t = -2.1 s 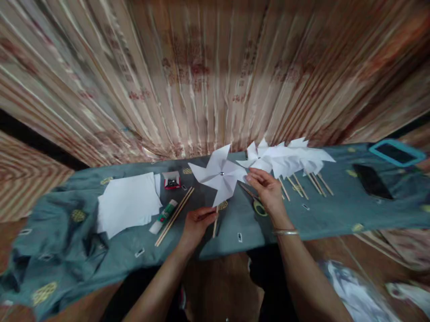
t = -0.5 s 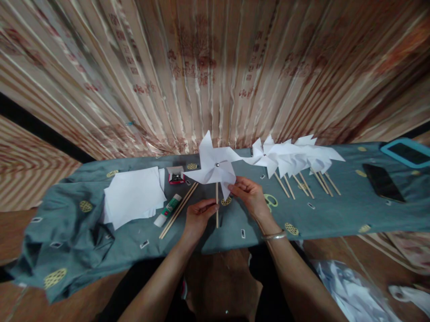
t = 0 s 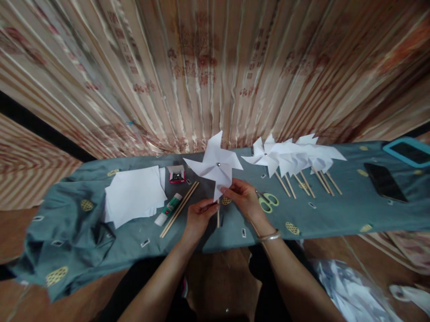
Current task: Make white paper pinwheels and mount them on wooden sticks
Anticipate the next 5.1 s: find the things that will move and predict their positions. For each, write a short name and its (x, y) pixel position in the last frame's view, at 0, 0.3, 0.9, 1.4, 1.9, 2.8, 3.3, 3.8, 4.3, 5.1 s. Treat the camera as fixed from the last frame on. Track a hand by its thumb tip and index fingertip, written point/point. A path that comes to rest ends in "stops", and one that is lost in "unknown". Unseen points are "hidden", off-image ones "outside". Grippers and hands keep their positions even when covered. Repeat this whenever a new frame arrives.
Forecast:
white paper pinwheel on a wooden stick: (218, 165) (217, 164) (226, 170) (221, 167) (218, 165) (218, 166) (220, 167) (221, 167) (222, 168) (251, 159)
left hand: (222, 206)/(220, 200) (220, 205)/(217, 200) (223, 212)/(221, 206) (219, 209)/(217, 204) (218, 206)/(216, 201) (219, 207)/(217, 201) (220, 208)/(218, 202) (221, 209)/(219, 202) (220, 209)/(219, 202) (232, 206)/(232, 200)
right hand: (219, 192)/(221, 186) (240, 176)/(238, 178) (248, 173)/(252, 166) (242, 177)/(245, 171) (233, 183)/(235, 177) (223, 189)/(227, 192) (221, 192)/(224, 192) (216, 195)/(217, 194) (214, 198)/(216, 198) (237, 190)/(237, 194)

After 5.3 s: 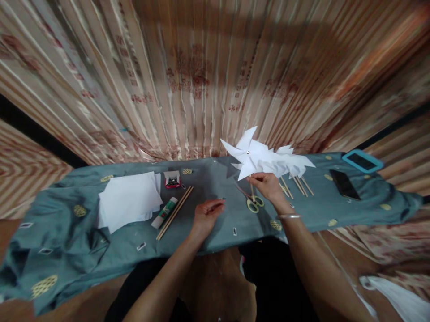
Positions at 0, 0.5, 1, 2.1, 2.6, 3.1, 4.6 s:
white paper pinwheel on a wooden stick: (247, 153) (246, 163) stops
square white paper sheet: (131, 199) (131, 199) (131, 199) (131, 199) (131, 199) (131, 199) (126, 207)
left hand: (225, 207)/(225, 203) (220, 206)/(222, 203) (219, 208)/(222, 205) (203, 205)/(204, 213) (218, 224)/(222, 225) (231, 241)/(231, 228) unknown
right hand: (247, 178)/(247, 182) (253, 181)/(255, 183) (251, 179)/(255, 181) (238, 194)/(235, 193) unknown

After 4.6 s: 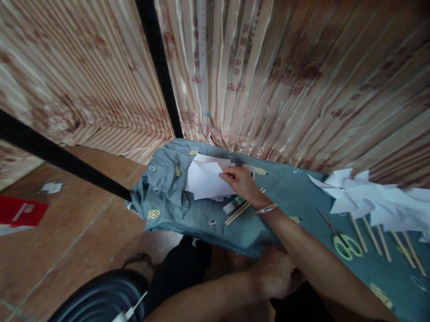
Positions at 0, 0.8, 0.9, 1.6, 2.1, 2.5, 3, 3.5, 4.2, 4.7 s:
square white paper sheet: (209, 179) (294, 217) (304, 225) (291, 221) (280, 215) (279, 213) (277, 211) stops
right hand: (221, 175)/(222, 182) (325, 249)/(316, 236) (334, 257)/(326, 240) (312, 244)/(303, 239) (293, 214)/(288, 211) (292, 210)/(286, 208) (292, 209)/(285, 206) stops

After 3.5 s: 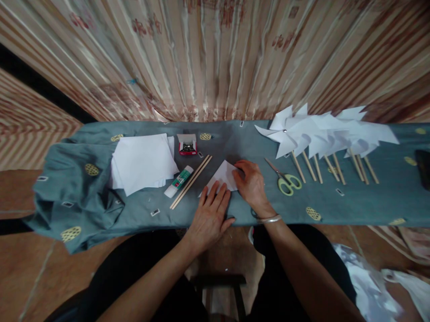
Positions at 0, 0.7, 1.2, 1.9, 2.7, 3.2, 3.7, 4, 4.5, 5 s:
square white paper sheet: (224, 177) (224, 177) (224, 177) (226, 177) (230, 178) (229, 180) (229, 181) (229, 179) (231, 181) (241, 165)
left hand: (235, 219)/(230, 192) (235, 219)/(229, 193) (235, 219)/(229, 193) (235, 218)/(229, 192) (234, 216)/(229, 193) (218, 219)/(215, 196) (206, 222)/(203, 201) (214, 199)/(213, 180) (215, 187)/(214, 166) (232, 177)/(235, 155)
right hand: (236, 171)/(232, 166) (236, 171)/(231, 166) (236, 171)/(232, 166) (232, 185)/(238, 169) (260, 188)/(254, 171) (245, 200)/(232, 191) (244, 199)/(234, 190) (247, 186)/(248, 171) (252, 186)/(251, 183) (258, 186)/(254, 185)

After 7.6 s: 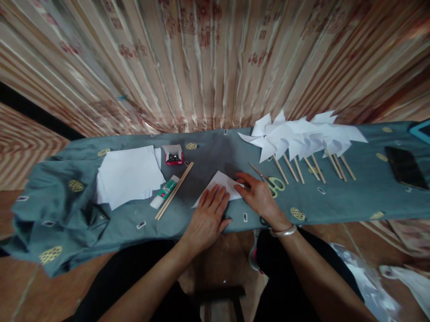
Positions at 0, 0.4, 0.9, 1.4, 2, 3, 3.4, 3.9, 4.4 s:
left hand: (231, 220)/(230, 196) (232, 220)/(229, 195) (232, 221)/(228, 195) (234, 222)/(228, 195) (235, 222)/(228, 196) (225, 229)/(217, 198) (221, 230)/(213, 201) (206, 235)/(199, 207) (202, 237)/(193, 211)
right hand: (236, 185)/(234, 175) (236, 184)/(234, 175) (236, 185)/(234, 175) (235, 185)/(234, 176) (231, 196)/(228, 183) (230, 197)/(228, 184) (230, 197)/(230, 184) (253, 194)/(247, 181) (259, 195)/(248, 181)

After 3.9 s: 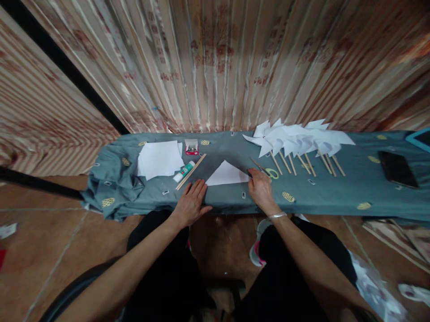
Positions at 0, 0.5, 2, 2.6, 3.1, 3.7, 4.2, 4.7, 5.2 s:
square white paper sheet: (226, 174) (229, 173) (229, 173) (229, 174) (237, 183) (235, 169) (224, 164) (231, 151) (229, 145)
green-handled scissors: (268, 172) (268, 172) (268, 172) (268, 172) (268, 172) (266, 171) (261, 173) (259, 177) (258, 182)
left hand: (211, 206)/(208, 186) (208, 206)/(203, 188) (215, 194)/(210, 178) (217, 187)/(211, 173) (223, 177)/(221, 176) (226, 172)/(222, 175) (214, 167)/(210, 166) (221, 151)/(218, 150) (215, 145)/(213, 142)
right hand: (252, 179)/(247, 170) (256, 180)/(248, 170) (238, 178)/(243, 169) (244, 180)/(243, 178) (257, 179)/(252, 179) (274, 172)/(266, 164) (268, 178)/(265, 176) (265, 179)/(260, 174) (260, 185)/(258, 178)

